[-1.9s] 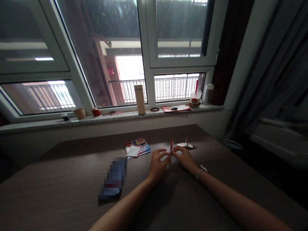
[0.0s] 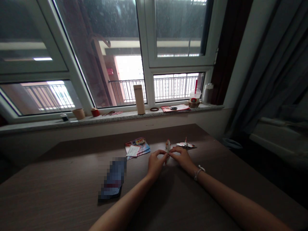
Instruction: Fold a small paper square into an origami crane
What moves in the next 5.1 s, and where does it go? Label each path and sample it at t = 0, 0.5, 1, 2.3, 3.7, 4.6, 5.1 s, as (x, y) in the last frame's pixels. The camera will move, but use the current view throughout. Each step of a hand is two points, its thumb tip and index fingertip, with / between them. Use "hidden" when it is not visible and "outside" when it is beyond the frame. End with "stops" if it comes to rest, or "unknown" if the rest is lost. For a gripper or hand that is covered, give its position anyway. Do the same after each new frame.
partly folded red and white paper: (167, 151) (167, 152) (168, 154) (168, 161) (168, 160) (168, 160) (167, 157)
left hand: (167, 154)/(168, 154) (165, 153)/(165, 152) (166, 155)/(167, 153) (166, 160)/(167, 159) stops
right hand: (168, 152)/(169, 155) (169, 152)/(170, 152) (169, 152)/(170, 152) (169, 159)/(170, 156) stops

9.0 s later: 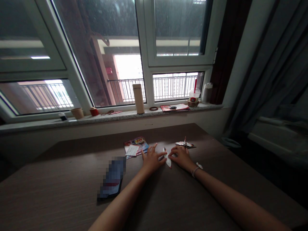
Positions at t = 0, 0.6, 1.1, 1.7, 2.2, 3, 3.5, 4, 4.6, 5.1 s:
left hand: (166, 159)/(166, 153) (165, 159)/(166, 154) (165, 158)/(166, 154) (165, 157)/(165, 153) (164, 157)/(165, 152) (160, 155)/(160, 154) (161, 158)/(159, 157) (162, 157)/(162, 157) stops

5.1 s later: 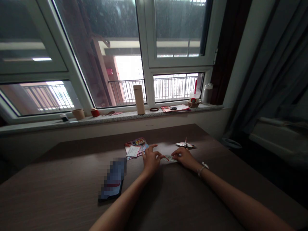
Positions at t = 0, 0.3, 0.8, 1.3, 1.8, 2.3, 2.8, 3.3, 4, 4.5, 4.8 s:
left hand: (162, 156)/(163, 157) (161, 156)/(162, 157) (162, 158)/(164, 159) (164, 157)/(163, 156) (164, 157)/(163, 157) (163, 156)/(163, 155) (161, 153)/(163, 154) (166, 160)/(167, 157) (169, 162)/(168, 156) stops

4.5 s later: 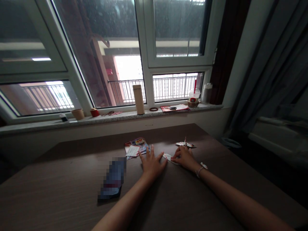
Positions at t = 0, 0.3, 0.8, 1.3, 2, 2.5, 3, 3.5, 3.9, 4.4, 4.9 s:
left hand: (167, 159)/(163, 152) (168, 161)/(167, 153) (166, 160)/(165, 154) (165, 160)/(166, 155) (165, 160)/(165, 155) (165, 160)/(164, 156) (166, 162)/(164, 155) (172, 171)/(165, 154) (168, 168)/(166, 158) (166, 163)/(166, 158) (164, 163)/(166, 160)
right hand: (171, 158)/(172, 159) (171, 158)/(172, 159) (171, 158)/(173, 159) (169, 161)/(170, 163) (166, 155)/(167, 157) (167, 162)/(167, 158) (171, 169)/(166, 158) (173, 175)/(167, 158) (171, 162)/(168, 161) (170, 160)/(169, 162) (170, 158)/(169, 159)

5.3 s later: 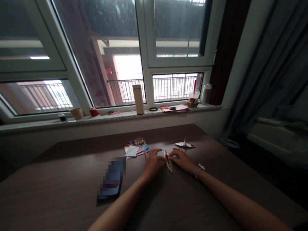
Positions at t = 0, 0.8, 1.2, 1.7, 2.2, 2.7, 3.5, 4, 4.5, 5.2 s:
left hand: (166, 161)/(166, 161) (164, 157)/(164, 159) (163, 158)/(163, 159) (164, 158)/(163, 159) (165, 159)/(165, 159) (165, 158)/(165, 158) (164, 158)/(161, 154) stops

